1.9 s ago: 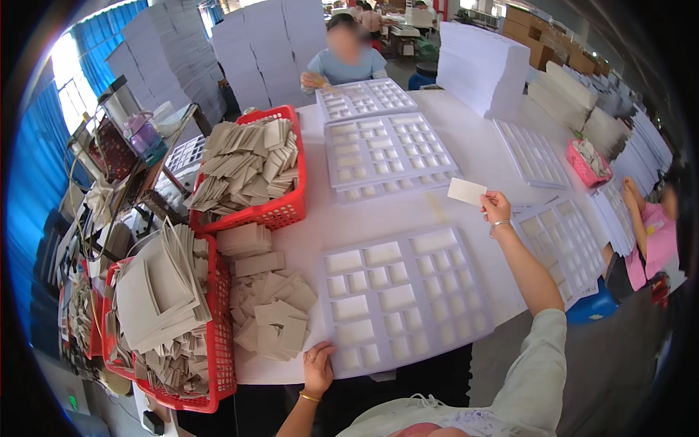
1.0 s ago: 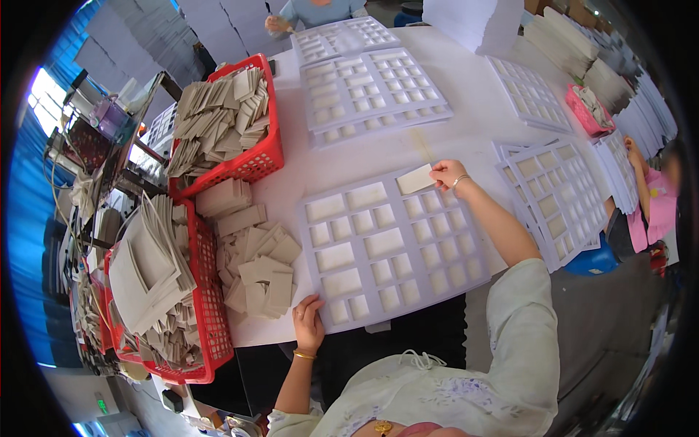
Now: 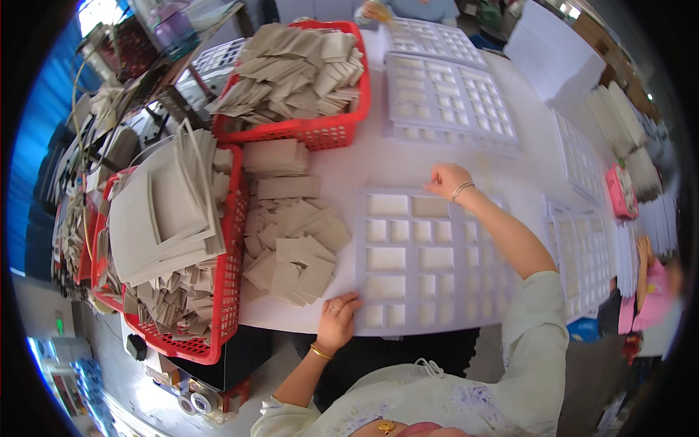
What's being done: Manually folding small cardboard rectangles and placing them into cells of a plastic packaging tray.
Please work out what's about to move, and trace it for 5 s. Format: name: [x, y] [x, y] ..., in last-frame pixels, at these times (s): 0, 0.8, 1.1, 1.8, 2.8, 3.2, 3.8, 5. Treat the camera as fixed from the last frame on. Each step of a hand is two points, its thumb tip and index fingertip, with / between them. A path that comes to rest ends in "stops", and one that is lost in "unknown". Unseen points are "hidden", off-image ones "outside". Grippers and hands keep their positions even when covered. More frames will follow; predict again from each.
grey cardboard rectangle: hidden [327, 77] [364, 148] [390, 203] [359, 259] [400, 202] [390, 199] hidden
thin cardboard scrap strip: hidden hidden hidden hidden [362, 288] [253, 359] [226, 375] hidden
left hand: [348, 312]/[357, 301] [355, 320]/[365, 304] [352, 316]/[360, 302] [353, 314]/[361, 303] [360, 282]/[368, 288] [254, 353]/[268, 355] [221, 385]/[230, 384] [223, 360]/[226, 361]
right hand: [427, 184]/[434, 179] [345, 64]/[350, 63] [393, 127]/[400, 134] [405, 189]/[409, 193] [393, 237]/[395, 241] [416, 187]/[420, 191] [406, 191]/[409, 187] [322, 189]/[319, 171]

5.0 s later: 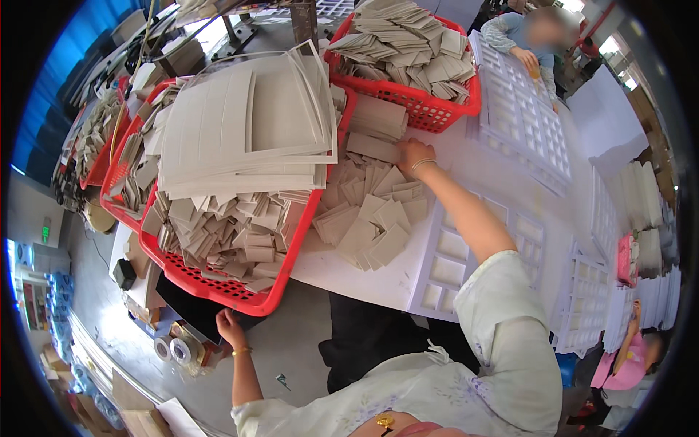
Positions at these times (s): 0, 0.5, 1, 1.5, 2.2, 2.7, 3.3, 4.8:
long grey cardboard rectangle: [372, 147] [392, 146] [531, 213] [522, 226] [520, 225] [522, 224] hidden [527, 228]
left hand: [225, 310]/[228, 312] [305, 335]/[306, 341] [405, 283]/[412, 277] [384, 271]/[389, 268] [377, 270]/[381, 268] [384, 274]/[388, 271] [376, 293]/[375, 291] [380, 266]/[385, 262]
right hand: [396, 164]/[397, 146] [415, 169]/[419, 146] [535, 233]/[542, 216] [532, 240]/[533, 226] [529, 238]/[526, 233] [524, 238]/[518, 232] [492, 191]/[484, 182] [426, 289]/[434, 267]

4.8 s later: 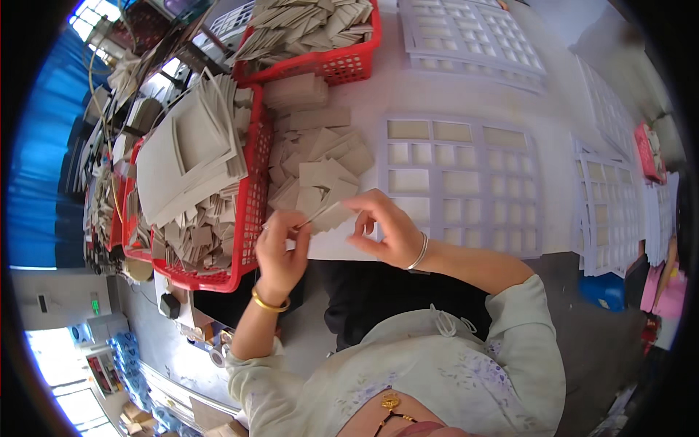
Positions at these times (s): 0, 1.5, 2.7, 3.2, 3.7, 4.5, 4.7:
small grey cardboard square: [311, 219] [396, 153] stops
small grey cardboard square: [328, 210] [420, 154] stops
small grey cardboard square: hidden hidden hidden hidden [204, 235] [364, 198] [405, 198]
small grey cardboard square: hidden hidden hidden hidden hidden [383, 192] [423, 197]
left hand: [304, 224]/[301, 219] [389, 159]/[397, 156] [232, 237]/[228, 235] [227, 243]/[227, 240] [213, 246]/[212, 242] [363, 200]/[359, 194] [399, 198]/[399, 193]
right hand: [357, 234]/[353, 210] [426, 156]/[425, 152] [432, 164]/[427, 163] [432, 164]/[427, 163] [430, 165]/[426, 165] [388, 190]/[395, 186] [422, 197]/[431, 196]

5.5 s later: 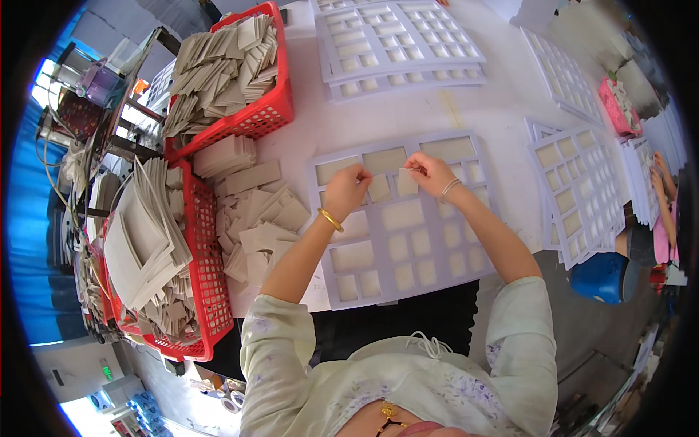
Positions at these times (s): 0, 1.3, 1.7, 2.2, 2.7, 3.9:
medium grey cardboard rectangle: hidden hidden [291, 252] [291, 252] [292, 258] [353, 221]
medium grey cardboard rectangle: hidden hidden hidden [270, 268] [274, 267] [354, 255]
left hand: [368, 180]/[366, 178] [361, 208]/[375, 200] [321, 272]/[316, 267] [298, 279]/[276, 265] [295, 276]/[281, 266] [338, 262]/[337, 255]
right hand: [411, 173]/[409, 167] [412, 195]/[407, 195] [420, 190]/[415, 190] [303, 250]/[289, 229] [303, 252]/[293, 238] [367, 214]/[363, 206]

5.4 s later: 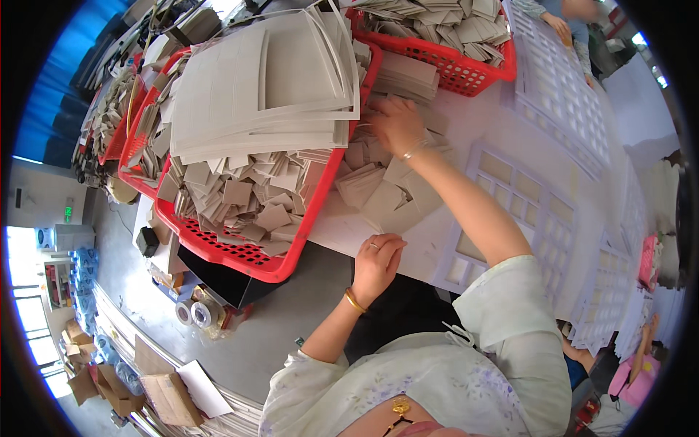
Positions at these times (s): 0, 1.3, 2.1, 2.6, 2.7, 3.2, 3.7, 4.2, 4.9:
white compartment tray: [516, 224] [516, 224] [516, 224] [516, 224] [516, 224] [520, 243] [587, 256] [622, 260] [637, 269]
left hand: [398, 248]/[402, 244] [447, 256]/[451, 253] [441, 271]/[449, 263] [437, 279]/[447, 259] [431, 281]/[439, 249] [427, 280]/[428, 240] [429, 281]/[431, 245] [429, 267]/[432, 242] [436, 256]/[436, 251]
right hand: [377, 124]/[370, 118] [473, 266]/[473, 263] [468, 274]/[470, 269] [470, 290]/[471, 277] [496, 292]/[506, 278] [544, 313]/[551, 312] [618, 333]/[619, 329] [621, 299]/[625, 302] [435, 134]/[437, 112]

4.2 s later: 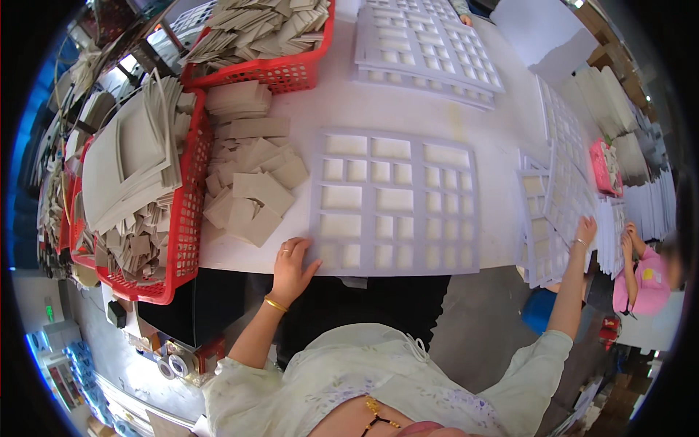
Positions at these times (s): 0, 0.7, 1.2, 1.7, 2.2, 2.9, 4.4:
long grey cardboard rectangle: [260, 128] [262, 128] [340, 113] [453, 159] [450, 158] stops
left hand: [320, 261]/[311, 237] [321, 248]/[318, 244] [318, 250]/[316, 247] [311, 249]/[309, 247] [310, 248]/[309, 246] [313, 257]/[310, 252] [311, 251]/[310, 248]
right hand: [584, 220]/[591, 221] [297, 136]/[295, 116] [382, 130]/[375, 106] [478, 175]/[473, 155] [474, 166]/[465, 153] [341, 41]/[340, 37] [316, 38]/[322, 35]

